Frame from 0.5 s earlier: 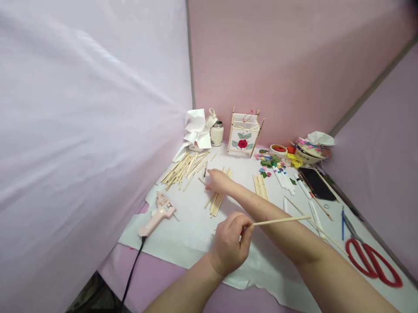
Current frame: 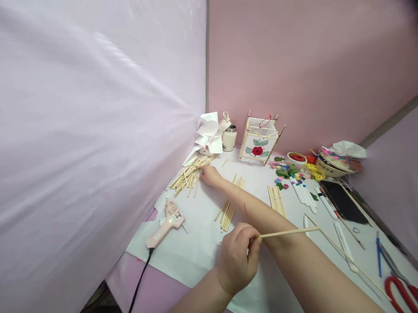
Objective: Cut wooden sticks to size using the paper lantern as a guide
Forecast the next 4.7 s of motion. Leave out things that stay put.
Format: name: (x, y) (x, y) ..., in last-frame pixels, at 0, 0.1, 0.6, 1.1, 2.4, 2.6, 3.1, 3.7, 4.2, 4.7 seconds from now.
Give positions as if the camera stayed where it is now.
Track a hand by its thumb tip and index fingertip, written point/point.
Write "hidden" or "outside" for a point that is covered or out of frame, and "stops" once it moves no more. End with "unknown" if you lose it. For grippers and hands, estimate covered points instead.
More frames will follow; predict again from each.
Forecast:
wooden stick being cut to size: (274, 234) (272, 232) (278, 236) (274, 232) (267, 225) (276, 231) (293, 253) (298, 259) (300, 253) (298, 248)
red-handled scissors: (397, 280) (397, 280) (397, 280) (397, 280) (292, 251) (291, 260) (297, 269) (299, 270) (301, 272) (305, 274)
short wooden stick: (214, 181) (214, 180) (214, 172) stops
left hand: (256, 240)/(260, 242) (255, 239)/(260, 240) (258, 242)/(263, 244) (258, 238)/(262, 240) (257, 233)/(258, 234) (264, 240)/(265, 242) (272, 256)/(281, 258) (276, 258)/(283, 261) (279, 255)/(284, 261) (280, 257)/(285, 274)
right hand: (203, 176)/(201, 171) (209, 171)/(208, 167) (220, 177)/(220, 175) (231, 186)/(230, 177) (296, 277)/(297, 251) (296, 282)/(297, 261) (299, 283)/(301, 268) (301, 283)/(304, 270) (301, 285)/(307, 275) (303, 288)/(311, 279)

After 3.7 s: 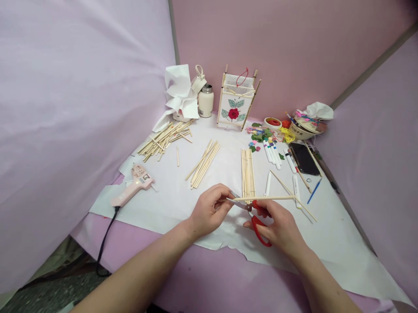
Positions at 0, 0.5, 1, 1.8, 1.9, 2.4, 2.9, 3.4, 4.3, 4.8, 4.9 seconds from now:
wooden stick being cut to size: (247, 199) (250, 195) (249, 191) (249, 193) (249, 195) (246, 204) (245, 188) (247, 194) (244, 202) (243, 190) (242, 188)
red-handled scissors: (254, 212) (256, 213) (259, 215) (257, 216) (258, 216) (263, 227) (261, 218) (259, 219) (266, 228) (262, 222) (262, 222)
left hand: (229, 201)/(234, 203) (232, 198)/(236, 202) (233, 199)/(235, 212) (232, 201)/(234, 213) (233, 202)/(237, 213) (240, 210)/(235, 224) (234, 197)/(236, 206) (238, 202)/(240, 211) (241, 205)/(241, 218) (240, 198)/(235, 205) (239, 198)/(234, 204)
right hand: (251, 219)/(255, 209) (250, 220)/(256, 212) (252, 222)/(259, 215) (249, 224)/(259, 219) (250, 225)/(259, 219) (255, 232)/(269, 228) (251, 223)/(263, 223) (249, 224)/(259, 222) (255, 232)/(265, 230) (252, 228)/(261, 226) (252, 228)/(260, 226)

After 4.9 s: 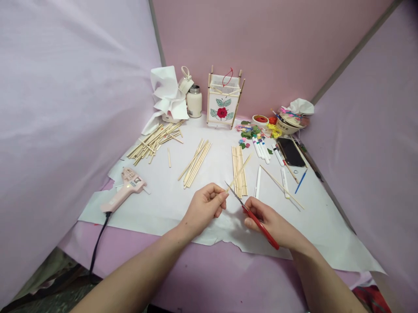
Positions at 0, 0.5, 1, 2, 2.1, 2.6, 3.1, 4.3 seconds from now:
wooden stick being cut to size: (232, 183) (233, 184) (234, 186) (236, 190) (237, 190) (238, 191) (234, 186) (234, 196)
left hand: (229, 193)/(225, 199) (228, 194)/(224, 197) (229, 196)/(225, 198) (228, 199)/(226, 204) (228, 199)/(226, 204) (228, 198)/(227, 203) (232, 195)/(224, 203) (234, 198)/(232, 210)
right hand: (243, 220)/(251, 218) (244, 217)/(252, 217) (241, 218)/(249, 218) (240, 219)/(249, 219) (239, 220)/(250, 218) (240, 220)/(253, 221) (244, 220)/(257, 222) (246, 227)/(260, 222)

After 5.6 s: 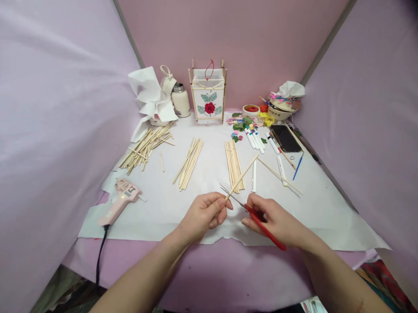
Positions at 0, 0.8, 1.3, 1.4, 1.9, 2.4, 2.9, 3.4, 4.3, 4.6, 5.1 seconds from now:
wooden stick being cut to size: (231, 192) (230, 192) (233, 192) (232, 194) (228, 204) (235, 193) (234, 198) (233, 203) (234, 201) (231, 215) (222, 186)
red-handled scissors: (253, 214) (251, 213) (250, 213) (252, 214) (257, 219) (251, 213) (255, 217) (257, 220) (257, 219) (257, 229) (321, 176)
left hand: (227, 198)/(231, 210) (224, 199)/(225, 211) (225, 201)/(228, 211) (227, 201)/(230, 213) (231, 209)/(225, 218) (227, 202)/(230, 211) (230, 202)/(231, 216) (232, 210)/(229, 222) (231, 204)/(232, 220) (230, 226)/(217, 238) (220, 190)/(224, 197)
right hand: (243, 220)/(257, 217) (241, 221)/(255, 216) (241, 220)/(255, 217) (243, 221)/(256, 218) (247, 231)/(257, 221) (241, 225)/(255, 216) (244, 226)/(258, 220) (248, 234)/(257, 222) (247, 230)/(260, 222) (248, 248)/(258, 230) (314, 184)/(322, 183)

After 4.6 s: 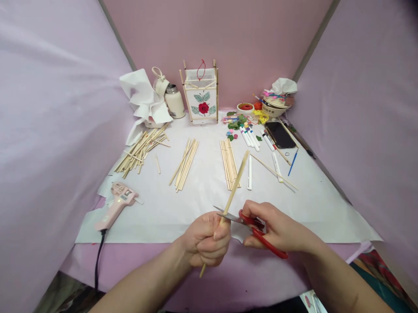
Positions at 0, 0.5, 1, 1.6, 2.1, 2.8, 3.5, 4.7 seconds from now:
wooden stick being cut to size: (225, 214) (216, 185) (222, 189) (225, 199) (228, 205) (230, 208) (212, 207) (213, 164)
red-handled scissors: (251, 226) (314, 170) (310, 180) stops
left hand: (223, 224)/(212, 237) (214, 189)/(218, 196) (214, 197)/(216, 205) (222, 201)/(216, 210) (226, 204)/(219, 212) (229, 209)/(222, 218) (217, 191)/(221, 197) (215, 164)/(214, 157)
right hand: (243, 245)/(252, 227) (308, 178)/(316, 178) (292, 182)/(289, 170) (233, 200)/(235, 205) (235, 204)/(239, 211) (238, 211)/(244, 218) (259, 181)/(255, 182) (226, 156)/(223, 159)

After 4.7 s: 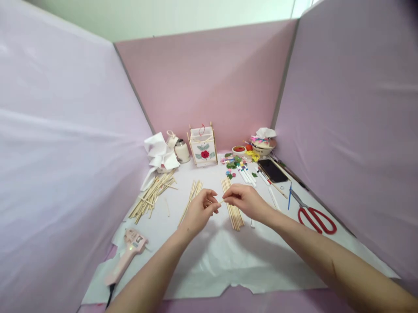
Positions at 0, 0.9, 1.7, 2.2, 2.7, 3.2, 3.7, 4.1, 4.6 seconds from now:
wooden stick being cut to size: (217, 203) (204, 143) (203, 142) (201, 142) (201, 141) (201, 142) (201, 145) (214, 173) (230, 212)
left hand: (219, 204)/(218, 198) (194, 145)/(191, 145) (194, 142)/(191, 143) (192, 143)/(189, 140) unknown
right hand: (227, 196)/(225, 199) (213, 142)/(216, 141) (212, 140)/(214, 140) (212, 139)/(216, 139) (211, 139)/(216, 140) (211, 139)/(216, 140) (211, 144)/(216, 143) (228, 168)/(229, 168) (246, 203)/(247, 205)

